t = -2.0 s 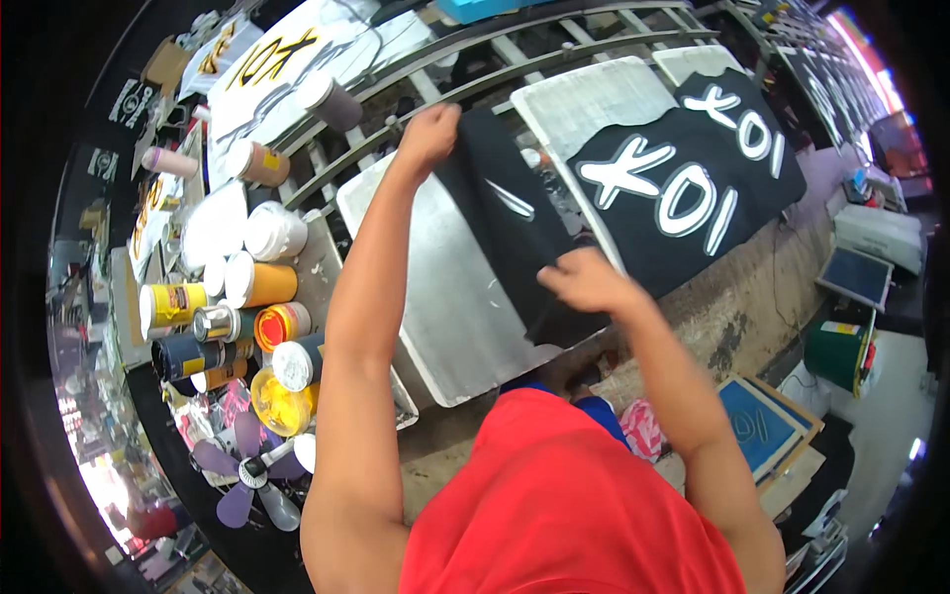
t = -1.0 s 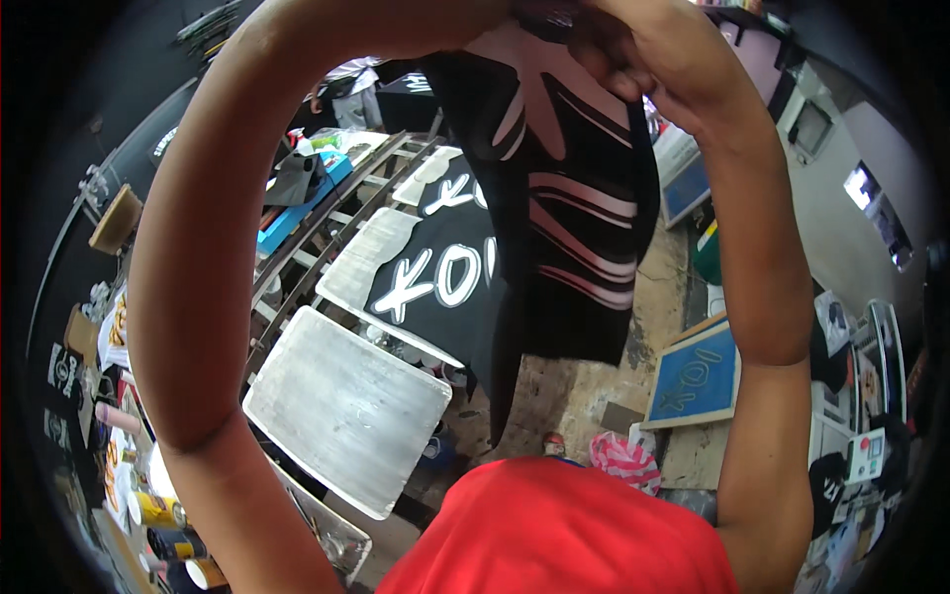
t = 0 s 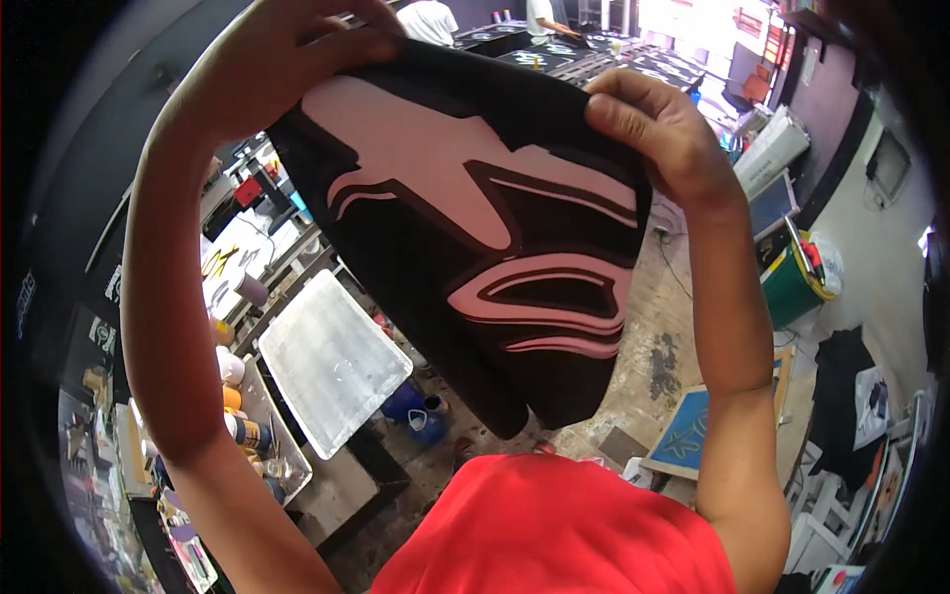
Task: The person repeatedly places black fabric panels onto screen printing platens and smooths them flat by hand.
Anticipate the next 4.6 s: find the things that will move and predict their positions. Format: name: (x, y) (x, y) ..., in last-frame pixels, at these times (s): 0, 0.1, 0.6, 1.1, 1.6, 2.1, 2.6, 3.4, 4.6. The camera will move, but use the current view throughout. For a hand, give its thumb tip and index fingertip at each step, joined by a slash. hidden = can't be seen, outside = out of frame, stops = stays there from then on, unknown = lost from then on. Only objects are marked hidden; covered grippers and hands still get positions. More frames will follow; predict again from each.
black fabric panel with white KOI print: (482, 223) (485, 224) (439, 301) (417, 346) (397, 448) (392, 370) (388, 355) (398, 363) (415, 384)
left hand: (373, 26)/(381, 38) (359, 36)/(358, 53) (282, 186)/(293, 201) (232, 313)/(239, 321) (289, 431)/(291, 435) (253, 362)/(255, 366) (332, 419)/(341, 428) (359, 460)/(357, 462) (358, 498)/(357, 494)
right hand: (596, 112)/(580, 112) (596, 91)/(574, 109) (578, 242)/(570, 234) (510, 210)/(503, 210) (478, 372)/(469, 369) (397, 231)/(399, 232) (469, 284)/(484, 296) (493, 340)/(493, 340) (531, 367)/(526, 371)

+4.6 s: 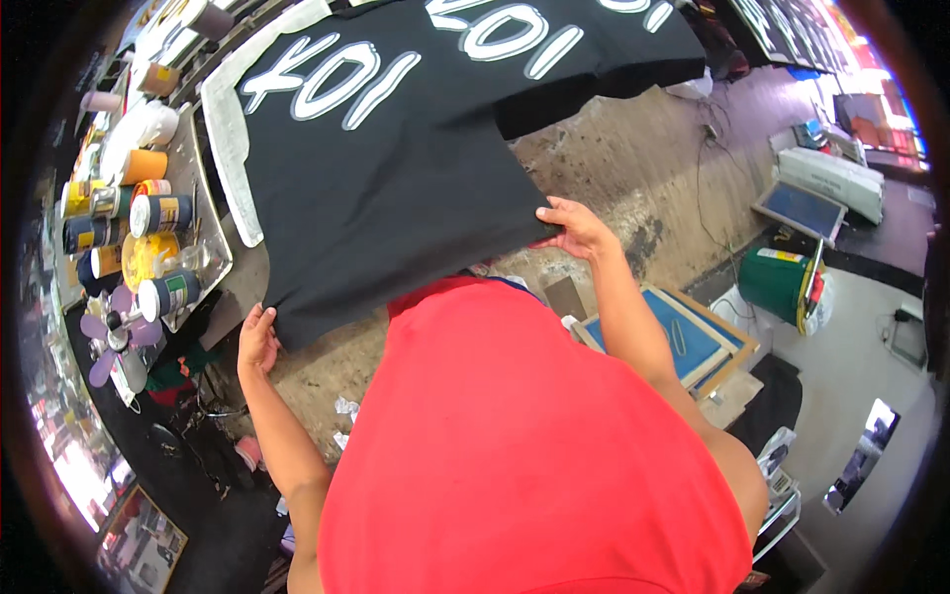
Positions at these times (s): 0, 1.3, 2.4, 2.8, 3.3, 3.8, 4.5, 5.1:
black fabric panel with white KOI print: (378, 163) (335, 76) stops
black fabric panel with white KOI print: (760, 30) (760, 30) (760, 30) (760, 30) (760, 30) (760, 30) (754, 15) (738, 14)
left hand: (274, 310)/(274, 303) (566, 85)/(564, 81) (745, 44)/(739, 43) (737, 59)/(735, 62) (759, 80)/(749, 82) (786, 96)/(770, 93) (781, 68)/(776, 75) (772, 56)/(768, 53)
right hand: (541, 210)/(530, 209) (622, 287)/(611, 290) (744, 205)/(737, 210) (774, 198)/(772, 204) (793, 91)/(797, 94) (773, 70)/(768, 69) (801, 52)/(798, 55) (775, 25)/(770, 28)

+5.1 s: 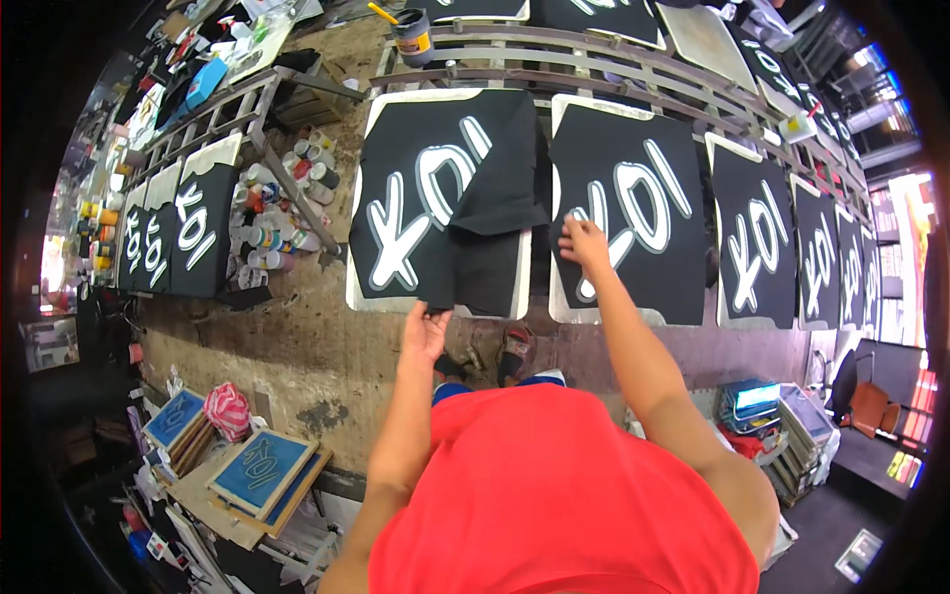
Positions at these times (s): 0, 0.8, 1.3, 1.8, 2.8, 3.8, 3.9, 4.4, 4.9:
black fabric panel with white KOI print: (442, 200) (450, 199) (440, 195) (247, 151) (321, 207) (409, 358) (412, 367) (391, 381) (361, 380)
left hand: (422, 299)/(428, 291) (459, 299)/(456, 285) (438, 236)/(431, 221) (71, 313)/(69, 295) (107, 273)/(105, 252) (272, 360)/(273, 353) (283, 372)/(288, 358) (275, 369)/(277, 356) (205, 380)/(241, 367)
right hand: (567, 217)/(567, 226) (565, 120)/(570, 113) (539, 25)/(535, 22) unknown

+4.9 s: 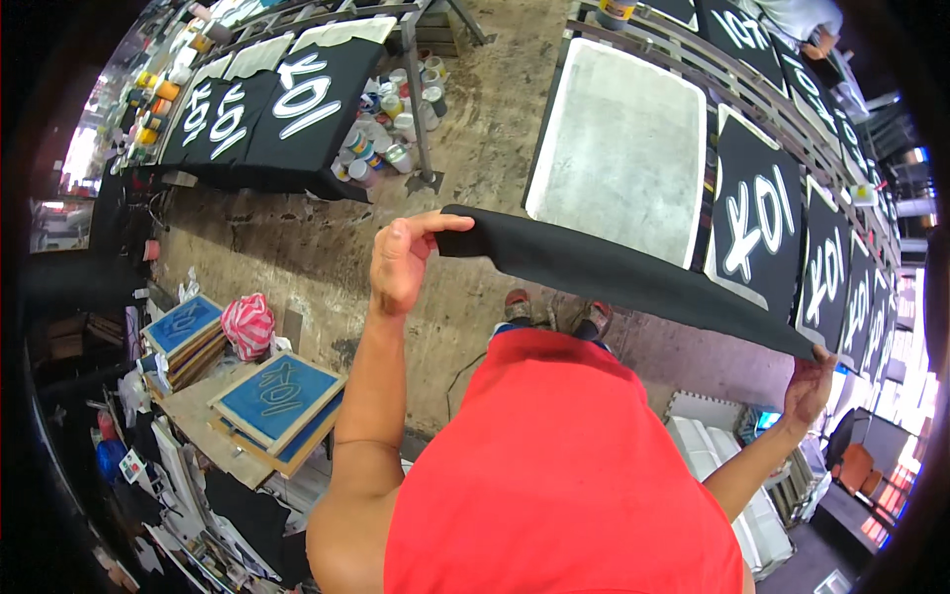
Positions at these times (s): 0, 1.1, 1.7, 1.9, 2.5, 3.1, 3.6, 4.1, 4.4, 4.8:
black fabric panel with white KOI print: (616, 275) (584, 299) (624, 104) (653, 36) (624, 176) (605, 215) (601, 238) (603, 195) stops
left hand: (398, 220)/(462, 221) (356, 195)/(357, 170) outside unknown
right hand: (833, 363)/(818, 349) (769, 366)/(766, 352) unknown

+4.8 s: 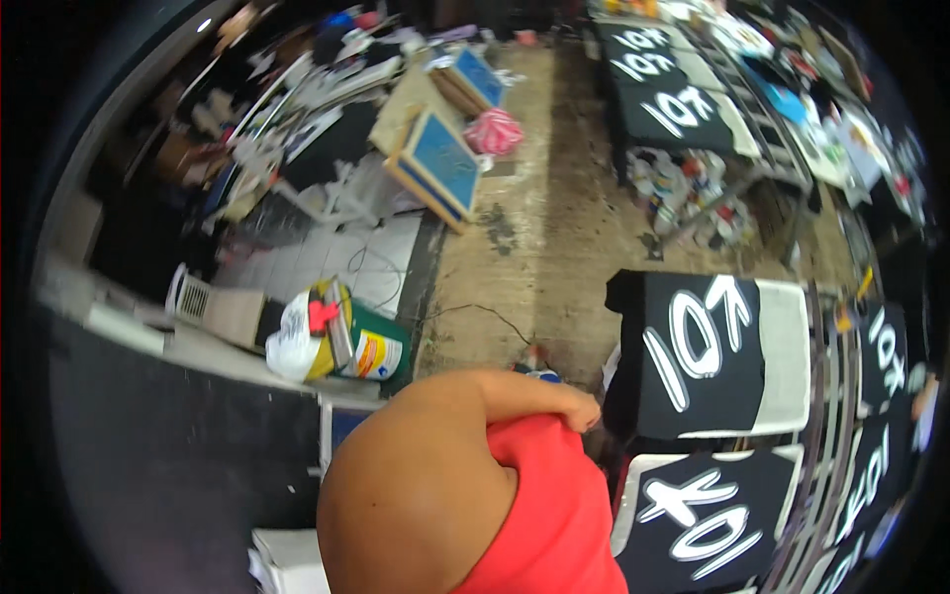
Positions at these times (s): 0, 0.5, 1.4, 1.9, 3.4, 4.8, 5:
black fabric panel with white KOI print: (701, 520) (701, 520) (701, 520) (699, 529) (703, 524) (708, 545) (715, 540)
left hand: (581, 431)/(585, 427) (547, 461)/(554, 457) (622, 591)/(624, 591) outside outside/(623, 585) (627, 579)/(622, 583) (688, 559)/(683, 566)
right hand: (660, 526)/(656, 525) (664, 517)/(666, 515) (650, 585)/(661, 577) (624, 584)/(654, 573) (765, 578)/(763, 575) outside (807, 558)/(801, 558)

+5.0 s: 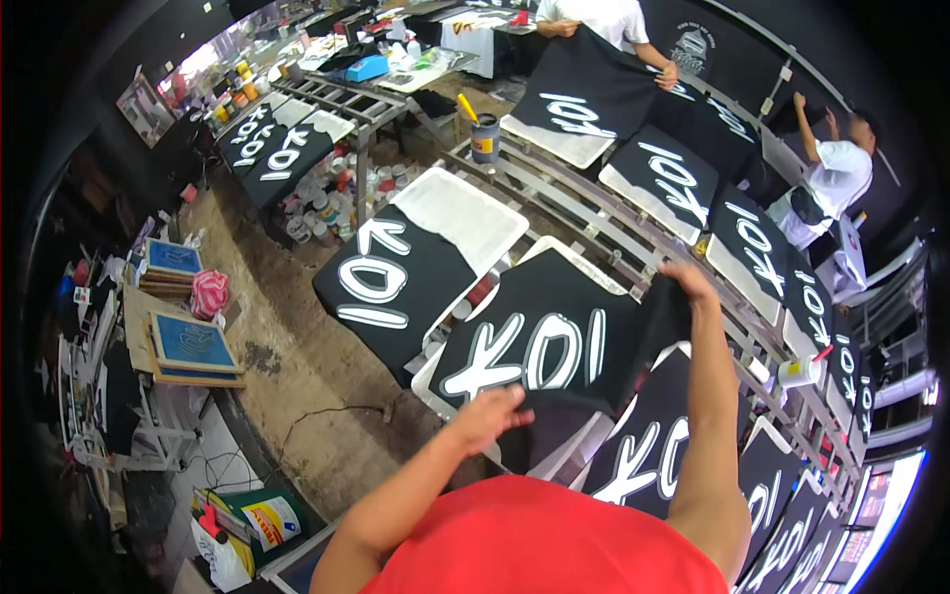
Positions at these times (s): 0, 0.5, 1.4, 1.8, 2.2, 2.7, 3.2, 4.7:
black fabric panel with white KOI print: (552, 356) (403, 213) (333, 271) (360, 322) (369, 360) (341, 435) (357, 456) (433, 509)
left hand: (512, 390)/(522, 398) (159, 203)/(178, 178) (135, 214)/(140, 173) (169, 209)/(178, 170) (194, 242)/(211, 199) (201, 319)/(215, 244) (217, 328)/(228, 279) (307, 422)/(320, 419)
right hand: (659, 265)/(658, 272) (581, 30)/(567, 41) (538, 365)/(549, 310) (461, 535)/(506, 482) (497, 577)/(511, 538) outside outside (470, 580)/(482, 566)

